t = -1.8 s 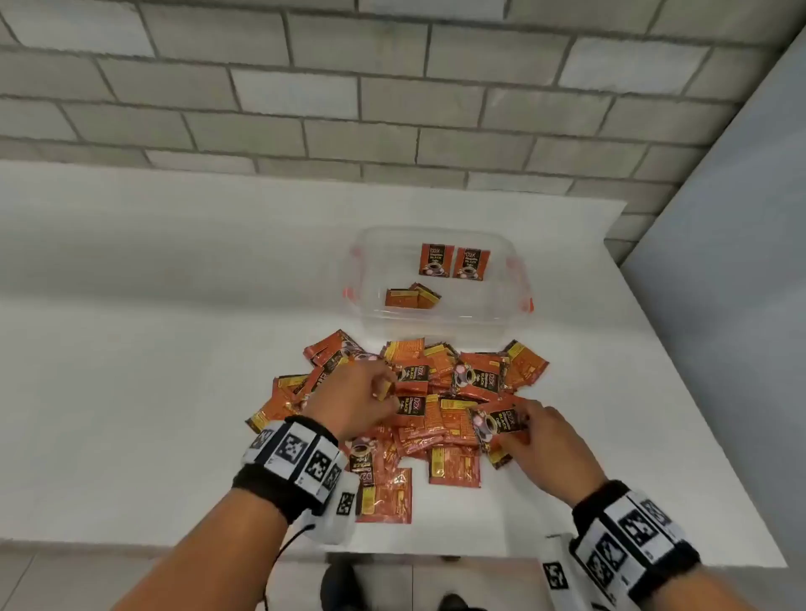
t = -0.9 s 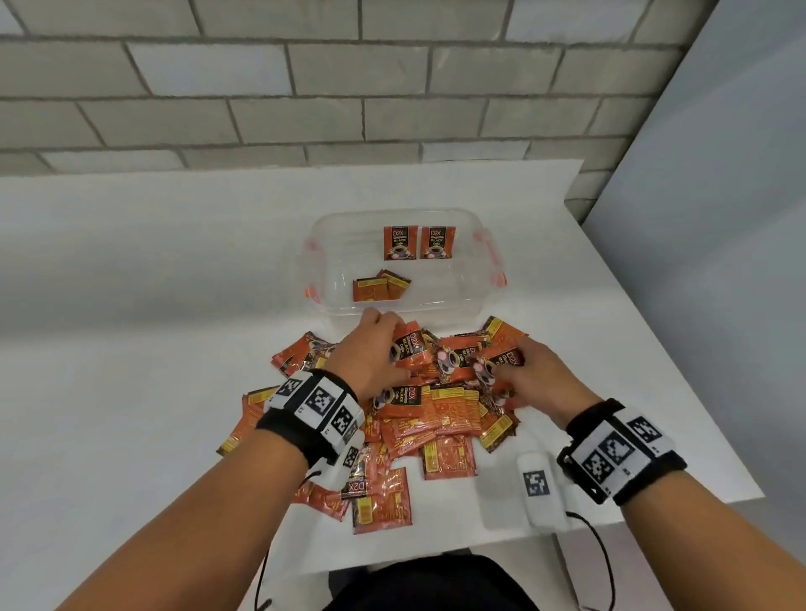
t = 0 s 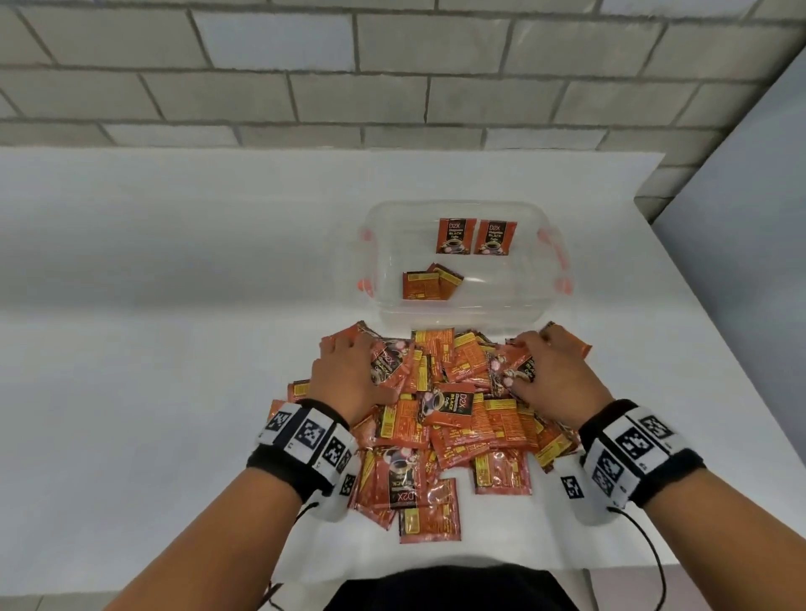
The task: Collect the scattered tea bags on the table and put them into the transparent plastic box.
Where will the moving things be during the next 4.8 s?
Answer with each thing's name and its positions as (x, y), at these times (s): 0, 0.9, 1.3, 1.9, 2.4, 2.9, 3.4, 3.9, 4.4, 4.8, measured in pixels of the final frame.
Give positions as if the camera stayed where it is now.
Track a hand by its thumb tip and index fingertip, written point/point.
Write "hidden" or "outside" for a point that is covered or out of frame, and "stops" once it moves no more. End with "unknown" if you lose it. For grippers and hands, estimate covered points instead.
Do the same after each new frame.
bunch of orange sachets: (389, 360) (295, 400) (328, 405) (303, 313) (433, 272) (415, 282) stops
bunch of orange sachets: (511, 367) (454, 403) (443, 403) (468, 325) (470, 277) (461, 282) stops
bunch of orange sachets: hidden hidden hidden hidden hidden (358, 333) (357, 340) (346, 328) (320, 371) (321, 374)
bunch of orange sachets: hidden hidden hidden hidden hidden (391, 349) (383, 351) (399, 348) (403, 405) (401, 400)
left hand: (398, 395)/(371, 340) (314, 426)/(306, 386) (331, 435)/(325, 373) (329, 327)/(312, 302) (419, 270)/(414, 261) (399, 260)/(389, 253) (365, 356)/(341, 333) (342, 341)/(331, 327) (320, 390)/(331, 358) (319, 392)/(311, 374)
right hand: (505, 381)/(515, 344) (441, 413)/(443, 372) (443, 420)/(448, 382) (476, 331)/(474, 314) (471, 276)/(476, 282) (472, 268)/(484, 250) (385, 361)/(393, 326) (400, 363)/(408, 327) (402, 421)/(403, 377) (401, 415)/(403, 375)

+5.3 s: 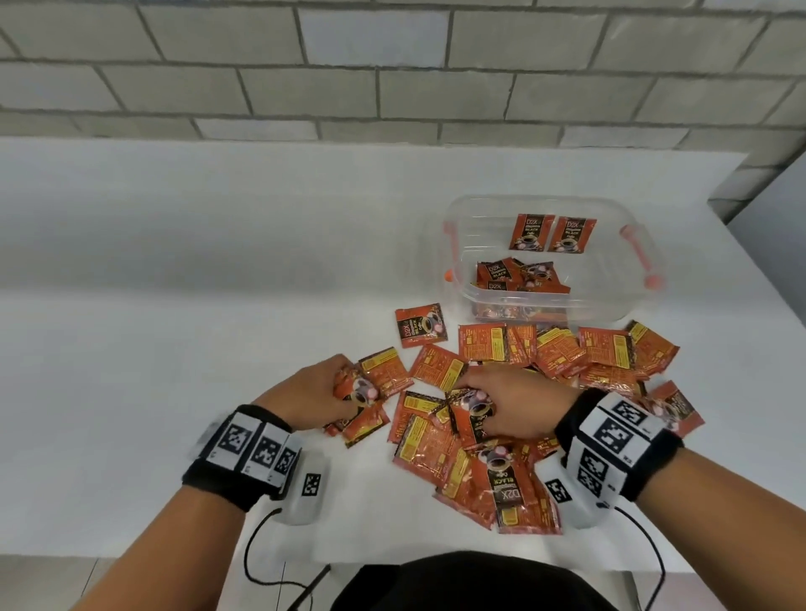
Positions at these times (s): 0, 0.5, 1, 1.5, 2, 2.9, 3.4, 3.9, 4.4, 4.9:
bunch of orange sachets: (360, 389) (363, 389) (376, 343) (503, 240) (522, 271) (497, 274) stops
bunch of orange sachets: (470, 412) (465, 410) (479, 372) (571, 253) (552, 279) stops
bunch of orange sachets: hidden hidden hidden hidden hidden (385, 367) (390, 365) (445, 376) (434, 345) (423, 323)
bunch of orange sachets: hidden hidden hidden hidden hidden (553, 344) (554, 392) (552, 399) (538, 408) (501, 391)
left hand: (359, 409)/(361, 380) (357, 409)/(350, 383) (369, 344)/(374, 327) (499, 237)/(495, 223) (516, 262)/(511, 227) (382, 351)/(382, 336) (402, 374)/(388, 345) (447, 391)/(448, 345) (437, 363)/(439, 333) (424, 339)/(411, 311)
right hand: (477, 426)/(449, 379) (470, 426)/(454, 379) (485, 382)/(472, 350) (575, 256)/(582, 266) (552, 271)/(571, 261) (551, 349)/(551, 325) (544, 416)/(532, 368) (545, 420)/(544, 380) (538, 425)/(524, 369) (501, 409)/(490, 373)

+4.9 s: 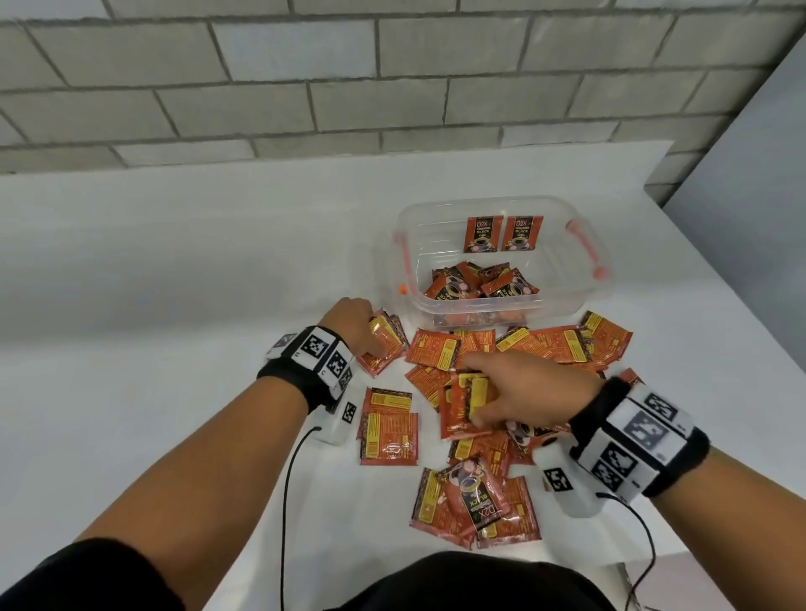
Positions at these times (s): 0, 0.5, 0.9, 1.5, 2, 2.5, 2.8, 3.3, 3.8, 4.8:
bunch of orange sachets: (383, 340) (378, 338) (368, 257) (476, 248) (437, 257) stops
bunch of orange sachets: (466, 403) (392, 430) (468, 281) (496, 269) (485, 271) stops
bunch of orange sachets: (379, 335) (379, 335) (379, 335) (379, 335) (379, 335) (376, 336) (366, 344) (380, 414) (403, 399) (449, 361)
bunch of orange sachets: (433, 349) (433, 349) (433, 349) (433, 349) (433, 349) (425, 351) (418, 357) (428, 382) (441, 369) (473, 339)
left hand: (386, 356)/(370, 328) (380, 351)/(367, 322) (371, 256)/(363, 240) (459, 258)/(435, 235) (436, 210)/(429, 218) (384, 341)/(356, 318) (377, 354)/(347, 323) (389, 443)/(376, 387) (405, 420)/(395, 373) (442, 386)/(432, 353)
right hand: (468, 422)/(454, 385) (412, 437)/(401, 399) (466, 309)/(474, 274) (491, 258)/(501, 262) (494, 232)/(505, 227) (428, 346)/(444, 340) (418, 360)/(437, 346) (428, 399)/(447, 368) (439, 396)/(448, 346) (465, 367)/(468, 324)

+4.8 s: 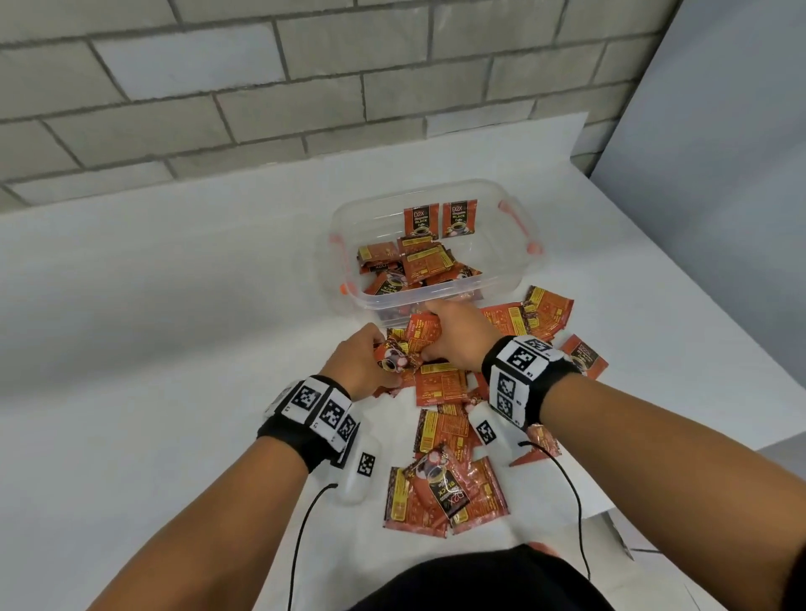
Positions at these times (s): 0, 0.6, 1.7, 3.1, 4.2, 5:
bunch of orange sachets: (394, 359) (424, 380) (429, 360) (409, 264) (409, 277) (409, 277)
bunch of orange sachets: (423, 331) (523, 304) (509, 311) (433, 254) stops
bunch of orange sachets: hidden hidden hidden hidden (531, 321) (582, 363)
left hand: (400, 382)/(385, 352) (432, 413)/(437, 359) (433, 380)/(436, 345) (392, 246)/(385, 208) (446, 368)/(431, 349) (441, 351)/(431, 348)
right hand: (419, 360)/(416, 317) (504, 325)/(525, 309) (497, 338)/(496, 317) (438, 246)/(455, 224) (531, 319)/(538, 305) (562, 380)/(590, 346)

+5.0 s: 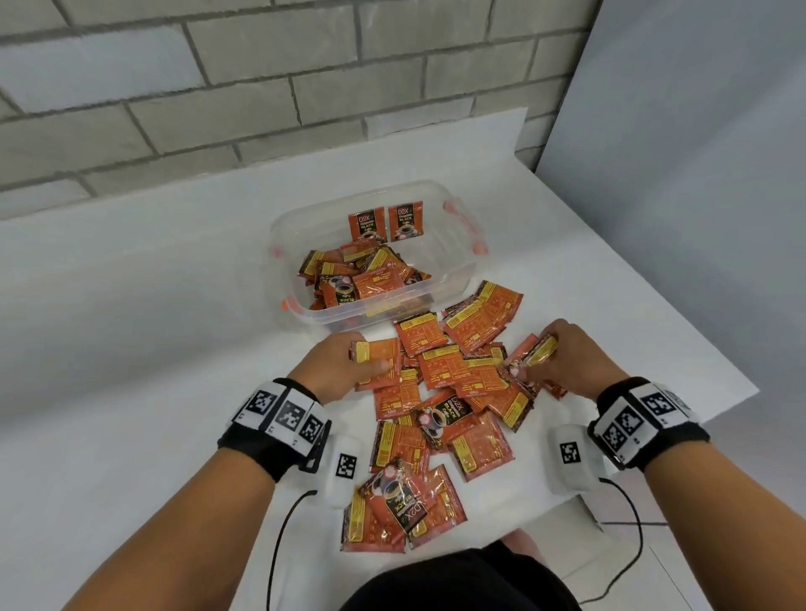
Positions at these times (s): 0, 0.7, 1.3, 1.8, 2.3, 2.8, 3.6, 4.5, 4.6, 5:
bunch of orange sachets: (377, 362) (398, 374) (389, 381) (383, 377) (380, 374) (377, 375) (405, 362) (415, 347) (406, 347) (385, 348)
bunch of orange sachets: (533, 359) (489, 368) (478, 369) (467, 354) (512, 349) (474, 369) (516, 389) (504, 377) (505, 372) (502, 347)
left hand: (391, 361)/(381, 359) (406, 396)/(385, 361) (394, 400)/(380, 358) (388, 392)/(373, 361) (383, 388)/(367, 356) (383, 389)/(368, 359) (420, 392)/(397, 351) (428, 371)/(404, 340) (417, 370)/(403, 351) (403, 370)/(389, 345)
right hand: (514, 378)/(540, 342) (467, 396)/(475, 343) (458, 387)/(479, 332) (455, 383)/(456, 336) (489, 370)/(504, 334) (465, 397)/(472, 338) (507, 406)/(518, 368) (488, 394)/(502, 352) (486, 394)/(501, 353) (483, 368)/(493, 329)

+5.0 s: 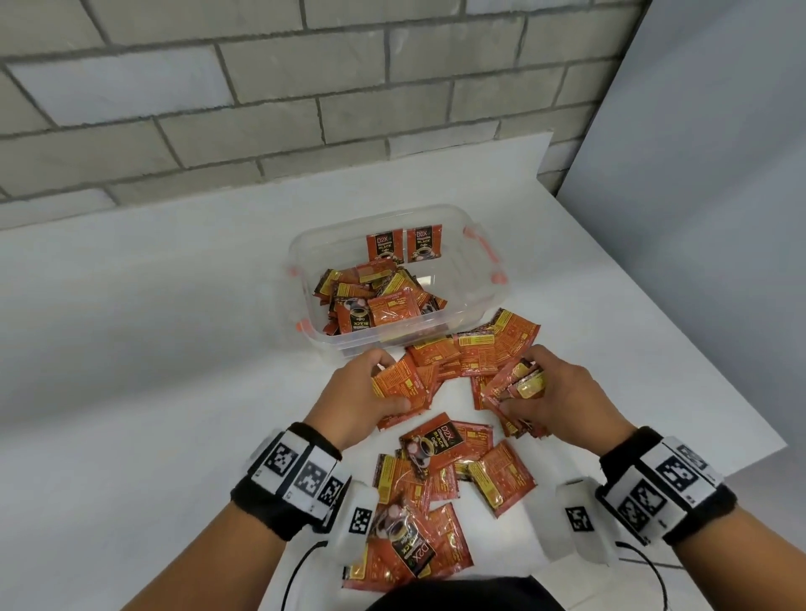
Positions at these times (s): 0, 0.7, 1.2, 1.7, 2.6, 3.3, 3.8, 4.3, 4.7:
bunch of orange sachets: (399, 384) (357, 289) (359, 314) stops
bunch of orange sachets: (518, 384) (389, 273) (385, 281) (392, 290) stops
bunch of orange sachets: (435, 354) (435, 354) (435, 354) (435, 375) (415, 396) (411, 399) (386, 388) (397, 411) (396, 409)
bunch of orange sachets: (497, 340) hidden hidden (499, 344) (471, 360) (459, 366) (458, 353) (489, 346) (480, 347)
left hand: (414, 402)/(401, 375) (361, 304)/(345, 267) (364, 297)/(337, 264) (432, 386)/(428, 364) (410, 398)/(403, 362) (414, 414)/(402, 363) (399, 393)/(383, 363) (401, 425)/(394, 367) (400, 420)/(383, 370)
right hand: (497, 405)/(509, 364) (360, 268)/(396, 238) (395, 271)/(399, 226) (510, 347)/(516, 346) (480, 356)/(488, 347) (459, 377)/(464, 339) (463, 355)/(461, 337) (491, 355)/(498, 348) (475, 361)/(494, 338)

